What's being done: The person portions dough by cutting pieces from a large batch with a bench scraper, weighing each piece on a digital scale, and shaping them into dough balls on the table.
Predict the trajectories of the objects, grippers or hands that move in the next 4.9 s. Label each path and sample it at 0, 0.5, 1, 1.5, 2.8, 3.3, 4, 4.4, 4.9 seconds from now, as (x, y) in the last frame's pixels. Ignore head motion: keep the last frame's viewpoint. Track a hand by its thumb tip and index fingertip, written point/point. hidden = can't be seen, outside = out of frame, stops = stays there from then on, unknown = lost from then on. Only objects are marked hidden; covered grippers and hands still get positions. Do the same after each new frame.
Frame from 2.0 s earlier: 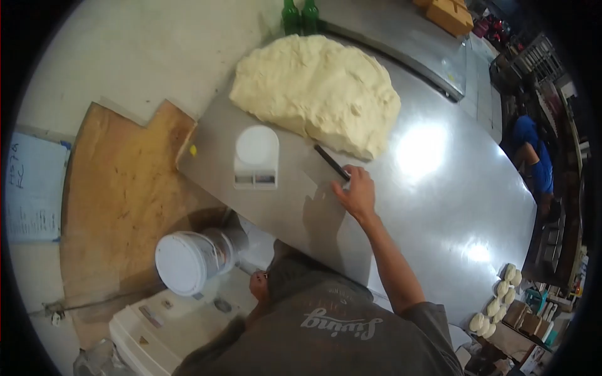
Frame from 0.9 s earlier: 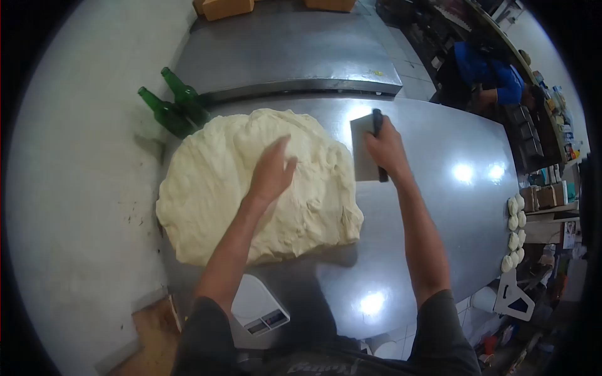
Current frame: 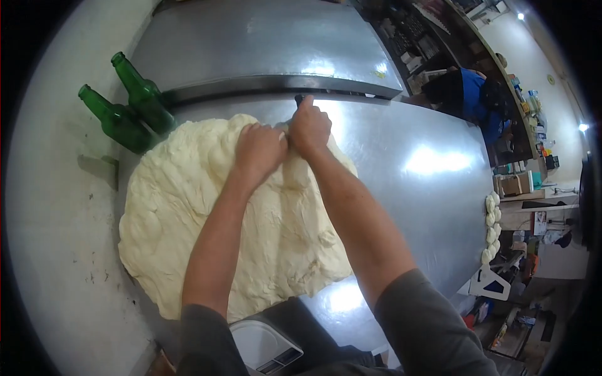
metal bench scraper with black handle: (293, 122) (374, 128) (317, 144) (347, 152) (385, 192) (328, 216) (370, 248) (335, 242) (359, 220)
long strip of dough: hidden hidden hidden hidden (355, 187) (355, 187) (361, 198) (366, 212) (366, 200)
left hand: (285, 138)/(279, 139) (305, 154)/(282, 124) (288, 164)/(275, 139) (289, 172)/(268, 145) (277, 174)/(264, 146) (272, 178)/(262, 150) (270, 171)/(261, 143) stops
right hand: (300, 113)/(307, 109) (377, 117)/(376, 120) (314, 151)/(327, 141) (355, 138)/(355, 138) (386, 179)/(382, 181) (323, 224)/(336, 214) (371, 235)/(381, 223) (338, 253)/(346, 242) (357, 224)/(369, 208)

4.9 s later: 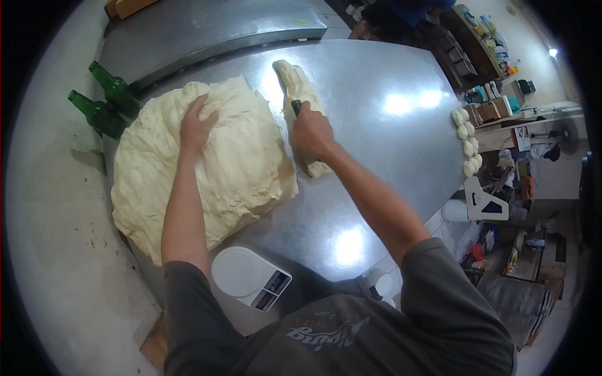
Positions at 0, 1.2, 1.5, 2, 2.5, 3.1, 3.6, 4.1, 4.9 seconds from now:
metal bench scraper with black handle: (298, 127) (351, 85) (287, 54) (321, 174) (345, 165) (376, 155) (322, 127) (385, 196) (349, 227)
long strip of dough: (302, 111) (319, 122) (311, 132) (349, 197) (458, 197) (359, 211) (356, 196) (345, 214) (364, 188)
left hand: (217, 114)/(207, 96) (334, 117)/(328, 101) (334, 142)/(328, 136) (372, 209)/(356, 204) (513, 245)/(535, 232) (340, 282)/(329, 271) (341, 261)/(334, 257) (327, 267)/(318, 262) (339, 255)/(334, 245)
right hand: (297, 130)/(305, 115) (349, 85)/(351, 81) (278, 54)/(276, 46) (332, 185)/(327, 178) (434, 176)/(426, 168) (375, 145)/(374, 135) (322, 124)/(314, 116) (380, 199)/(377, 193) (354, 231)/(357, 220)

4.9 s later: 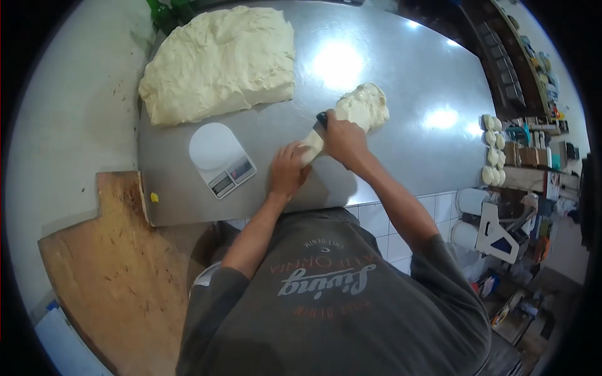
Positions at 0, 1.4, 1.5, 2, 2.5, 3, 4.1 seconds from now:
metal bench scraper with black handle: (322, 125) (368, 172) (365, 171) (300, 161) (294, 174) (324, 190) (288, 135)
fist-sized dough portion: (309, 148) (273, 153) (253, 141) (290, 171) (223, 161) (206, 143) (206, 143)
small scrap of dough: hidden hidden hidden hidden hidden (296, 174) (289, 162)
left hand: (310, 165)/(306, 148) (282, 153)/(268, 143) (273, 150)/(252, 133) (305, 188)/(293, 168) (230, 166)/(220, 153) (284, 178)/(292, 157) (296, 184)/(296, 173)
right hand: (326, 130)/(332, 122) (372, 155)/(374, 153) (368, 155)/(370, 152) (299, 160)/(307, 152) (297, 173)/(303, 164) (338, 188)/(337, 180) (290, 143)/(295, 133)

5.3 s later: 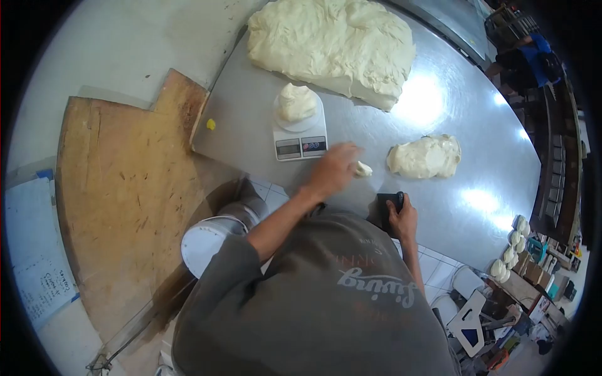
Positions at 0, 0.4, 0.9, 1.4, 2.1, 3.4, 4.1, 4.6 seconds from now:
metal bench scraper with black handle: (389, 210) (391, 213) (396, 216) (412, 196) (378, 177) (383, 192) (386, 194) (381, 192)
small scrap of dough: (362, 169) (386, 153) hidden hidden hidden hidden hidden hidden
left hand: (357, 167)/(361, 151) (383, 163)/(389, 150) (384, 166)/(393, 154) (383, 150)/(382, 141) (365, 152)/(362, 144) (379, 175)/(378, 166) (325, 123)/(325, 117) (309, 105)/(309, 96)
right hand: (389, 201)/(398, 199) (392, 205)/(400, 202) (398, 208)/(405, 207) (415, 185)/(422, 188) (383, 169)/(393, 166) (391, 183)/(402, 182) (392, 184)/(403, 183) (384, 184)/(395, 183)

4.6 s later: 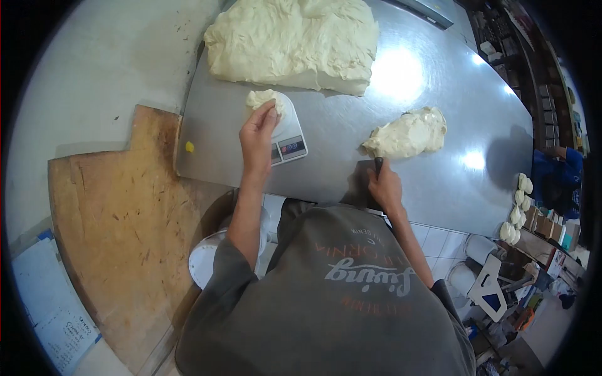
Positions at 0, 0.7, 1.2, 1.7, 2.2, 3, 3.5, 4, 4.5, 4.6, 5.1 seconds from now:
metal bench scraper with black handle: (367, 180) (347, 169) (342, 165) (348, 167) (348, 169) (351, 182) (366, 185) stops
left hand: (274, 111)/(273, 101) (339, 164)/(333, 155) (335, 163)/(328, 156) (297, 132)/(290, 126) (201, 107)/(192, 95) (218, 135)/(219, 130) (218, 136)/(220, 131) (206, 160)/(201, 155) (208, 203)/(219, 200) (210, 205)/(220, 201) (212, 207)/(221, 203)
right hand: (370, 171)/(381, 168) (354, 169)/(364, 162) (346, 166)/(355, 159) (350, 163)/(360, 158) (352, 166)/(363, 154) (353, 177)/(361, 167) (340, 139)/(338, 131) (549, 128)/(545, 116) (338, 88)/(341, 65) (423, 50)/(435, 23) (277, 131)/(273, 125)

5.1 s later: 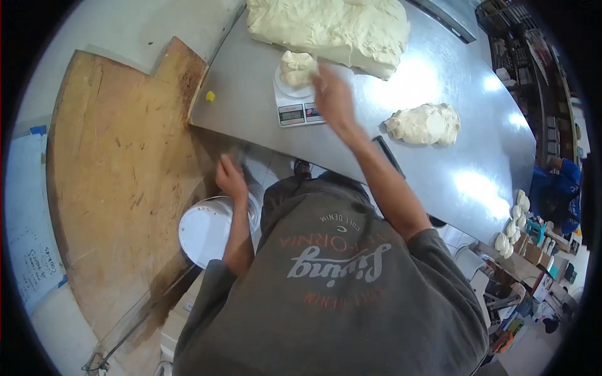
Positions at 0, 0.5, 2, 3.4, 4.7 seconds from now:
metal bench scraper with black handle: (386, 158) (386, 158) (386, 158) hidden (428, 155)
fist-sized dough portion: (297, 70) (297, 70) (381, 112) (533, 229) hidden
left hand: (222, 157)/(231, 157) (251, 76)/(250, 72) (395, 105)/(393, 97) (542, 202)/(538, 182) (396, 130)/(391, 107)
right hand: (317, 81)/(313, 75) (335, 128)/(340, 123) (403, 113)/(396, 112) (541, 230)/(541, 234) (430, 153)/(439, 152)

